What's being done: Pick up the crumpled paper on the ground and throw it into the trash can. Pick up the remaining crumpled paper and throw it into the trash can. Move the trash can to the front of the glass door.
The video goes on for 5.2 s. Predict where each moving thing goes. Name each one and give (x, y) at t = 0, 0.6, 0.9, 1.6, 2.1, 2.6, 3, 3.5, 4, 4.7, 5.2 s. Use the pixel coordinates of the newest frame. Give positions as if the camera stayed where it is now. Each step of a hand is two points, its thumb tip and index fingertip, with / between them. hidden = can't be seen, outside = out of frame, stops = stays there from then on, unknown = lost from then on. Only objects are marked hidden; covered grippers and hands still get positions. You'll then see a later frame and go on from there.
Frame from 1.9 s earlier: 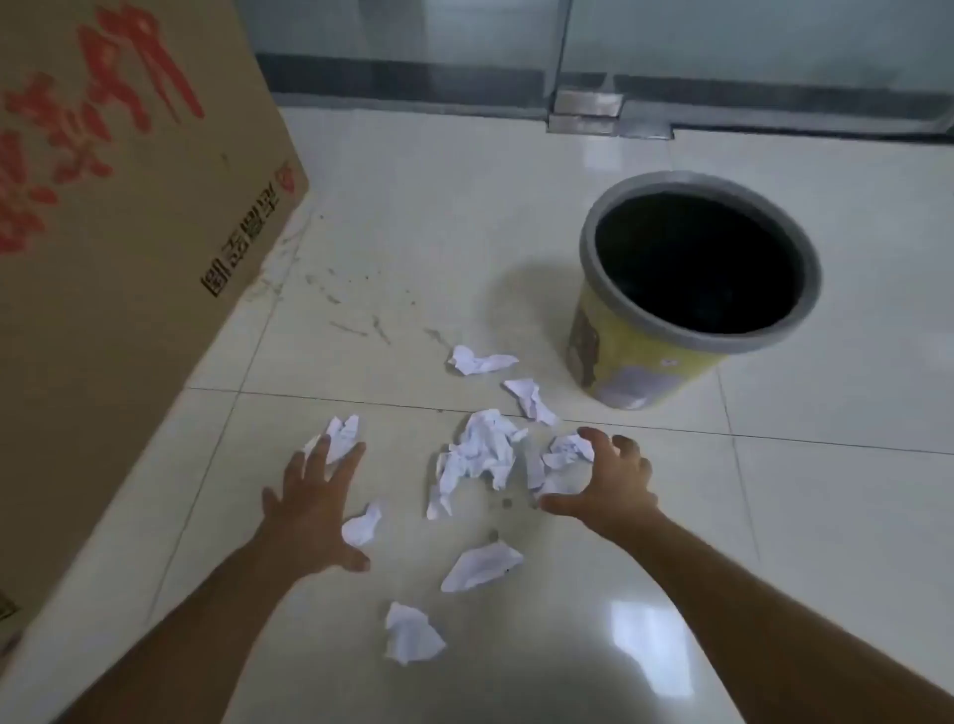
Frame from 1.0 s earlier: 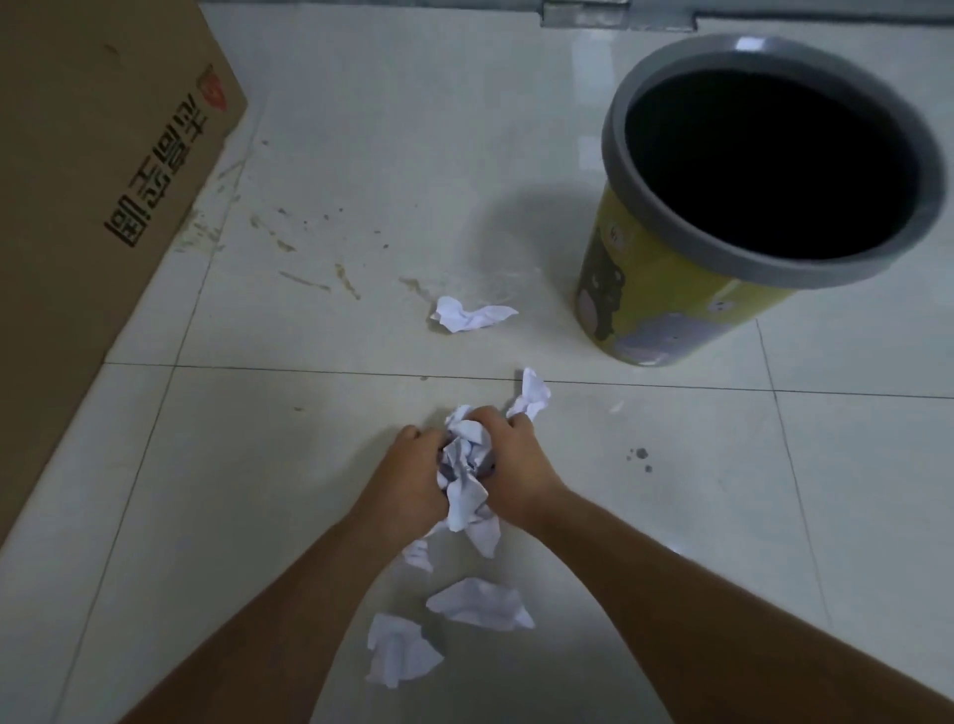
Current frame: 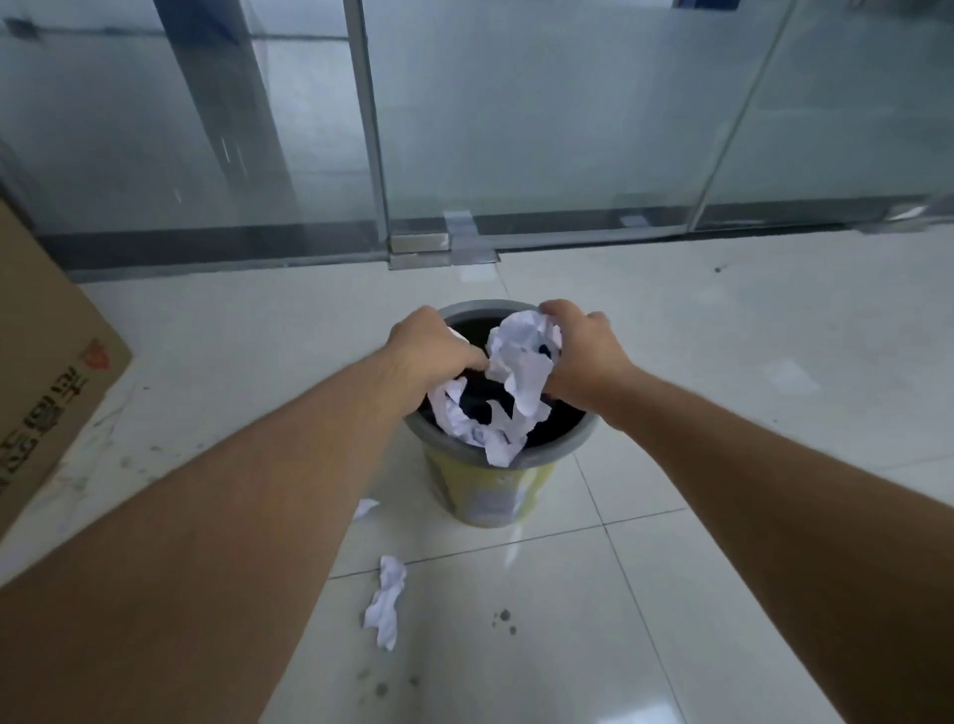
bunch of crumpled white paper: (507, 381) hidden hidden hidden hidden hidden (486, 436) (486, 436) (486, 436) hidden hidden
crumpled white paper piece: (365, 508) (365, 508) (365, 508) outside outside (308, 522) (487, 352) (500, 419) hidden hidden hidden
crumpled white paper piece: (385, 600) (385, 600) (385, 600) outside outside (249, 584) (486, 349) hidden hidden hidden hidden
crumpled white paper piece: outside outside outside outside outside (282, 548) (487, 350) hidden hidden hidden hidden
crumpled white paper piece: outside outside outside outside outside (300, 518) (482, 346) hidden hidden hidden hidden
left hand: (489, 367)/(465, 354) (294, 543)/(275, 492) (339, 566)/(330, 494) outside outside (296, 572)/(294, 550) (480, 362)/(479, 341) (503, 411)/(468, 332) (428, 395)/(416, 379) unknown
right hand: (533, 373)/(542, 307) (332, 578)/(324, 529) (369, 656)/(369, 566) outside outside (286, 559)/(309, 523) (483, 364)/(489, 348) (534, 413)/(546, 323) (586, 417)/(592, 390) unknown

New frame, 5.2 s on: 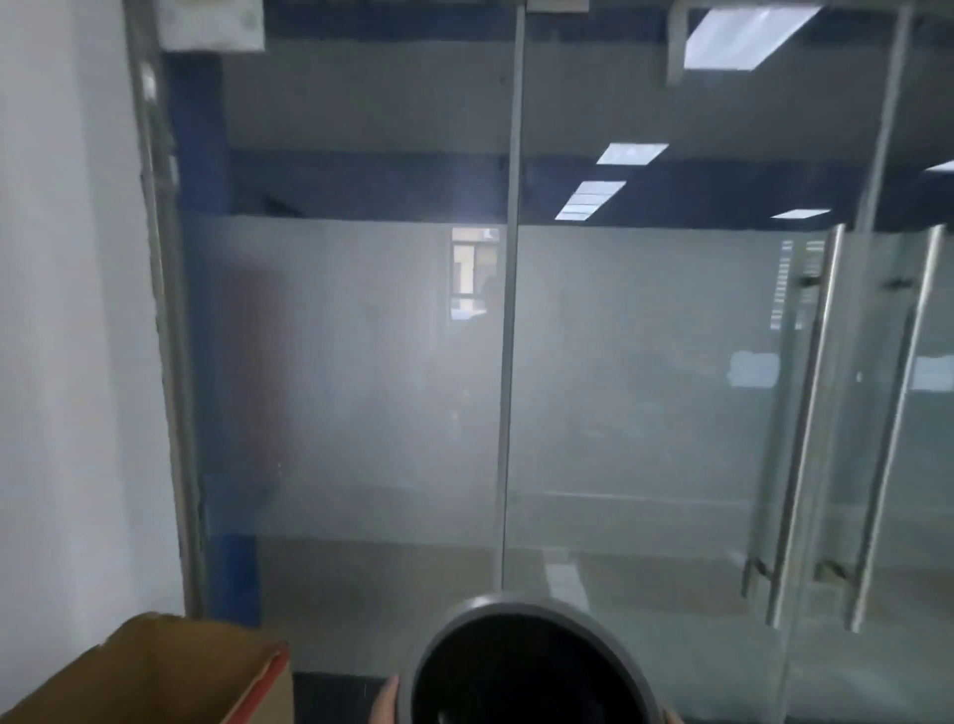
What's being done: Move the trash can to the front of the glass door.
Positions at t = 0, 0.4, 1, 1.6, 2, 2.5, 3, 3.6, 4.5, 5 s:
yellow trash can with gray rim: hidden (535, 676) (519, 706) outside outside (890, 615) (905, 561) outside (936, 605) outside
bunch of crumpled white paper: hidden (518, 705) outside outside outside (868, 613) (888, 566) outside (927, 617) outside

